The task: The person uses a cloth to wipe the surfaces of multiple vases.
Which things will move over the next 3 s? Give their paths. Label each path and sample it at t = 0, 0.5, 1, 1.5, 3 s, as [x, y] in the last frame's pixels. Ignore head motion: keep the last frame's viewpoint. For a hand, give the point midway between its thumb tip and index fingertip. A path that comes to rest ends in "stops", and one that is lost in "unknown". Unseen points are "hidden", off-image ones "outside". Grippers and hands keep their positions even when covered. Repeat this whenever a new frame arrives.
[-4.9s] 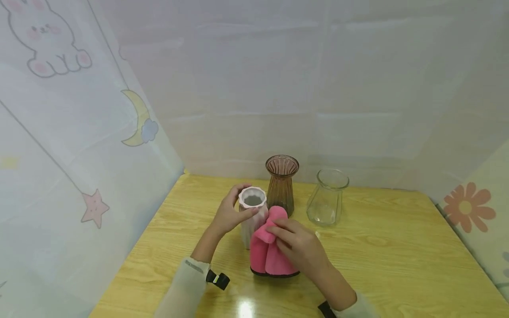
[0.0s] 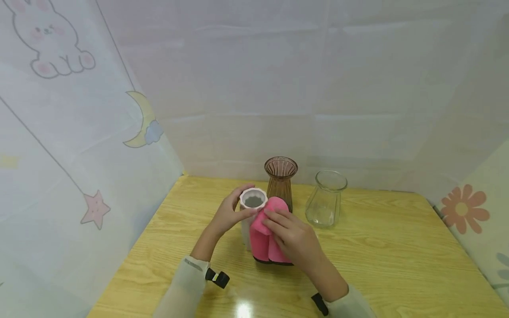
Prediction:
pink cloth with black edge: [269, 233] [265, 235] [267, 245] [269, 253] [263, 231]
right hand: [271, 227] [267, 224] [269, 232] [271, 245] [262, 222]

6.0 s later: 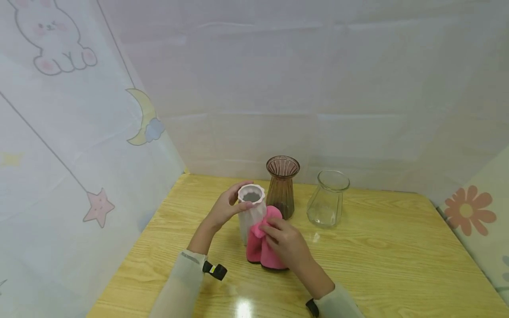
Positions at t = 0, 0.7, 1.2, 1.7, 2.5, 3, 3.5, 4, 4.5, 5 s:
pink cloth with black edge: [266, 240] [270, 243] [270, 229] [264, 231] [268, 246] [272, 253] [269, 235] [265, 230] [263, 232] [265, 239]
right hand: [267, 232] [271, 233] [272, 220] [267, 220] [269, 234] [271, 240] [276, 222] [269, 218] [269, 224] [271, 231]

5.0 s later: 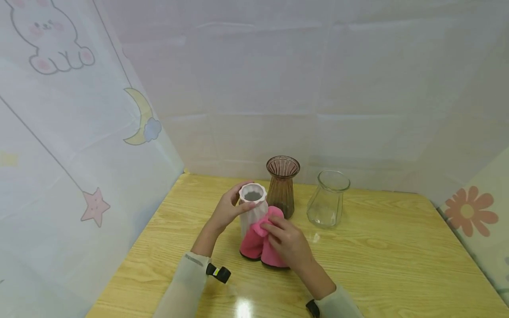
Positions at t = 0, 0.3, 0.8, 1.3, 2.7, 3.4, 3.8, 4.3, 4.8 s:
pink cloth with black edge: [265, 239] [270, 246] [269, 238] [266, 229] [266, 241] [268, 241] [267, 227] [264, 227] [264, 233]
right hand: [271, 231] [270, 237] [277, 225] [273, 217] [271, 231] [275, 228] [276, 216] [269, 215] [272, 220]

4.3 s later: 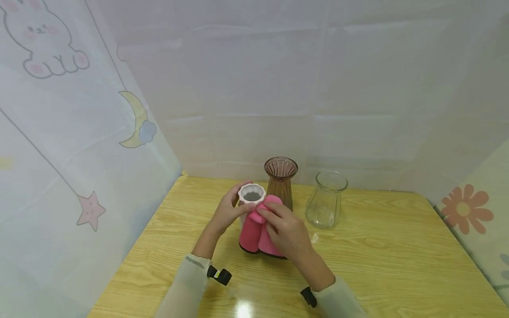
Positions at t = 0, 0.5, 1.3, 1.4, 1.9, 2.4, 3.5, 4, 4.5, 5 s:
pink cloth with black edge: [262, 229] [263, 235] [265, 244] [265, 246] [271, 239] [268, 228] [263, 234] [264, 240] [268, 246] [275, 246]
right hand: [268, 216] [271, 222] [270, 236] [270, 237] [276, 225] [274, 217] [268, 222] [268, 231] [272, 238] [280, 231]

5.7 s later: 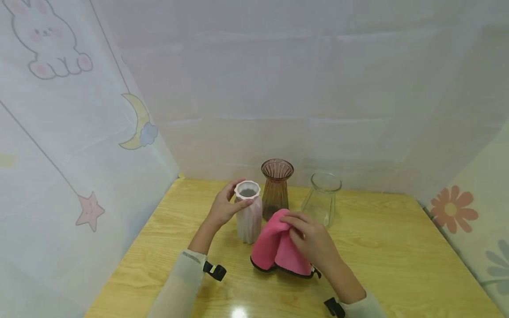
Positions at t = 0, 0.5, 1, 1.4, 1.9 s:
white ribbed vase: [249, 213] [247, 206] [246, 201] [245, 198] [244, 194]
pink cloth with black edge: [282, 246] [285, 247] [297, 247] [310, 248] [328, 250]
left hand: [253, 191] [250, 184] [250, 179] [250, 176] [248, 173]
right hand: [292, 225] [301, 224] [314, 224] [329, 225] [347, 227]

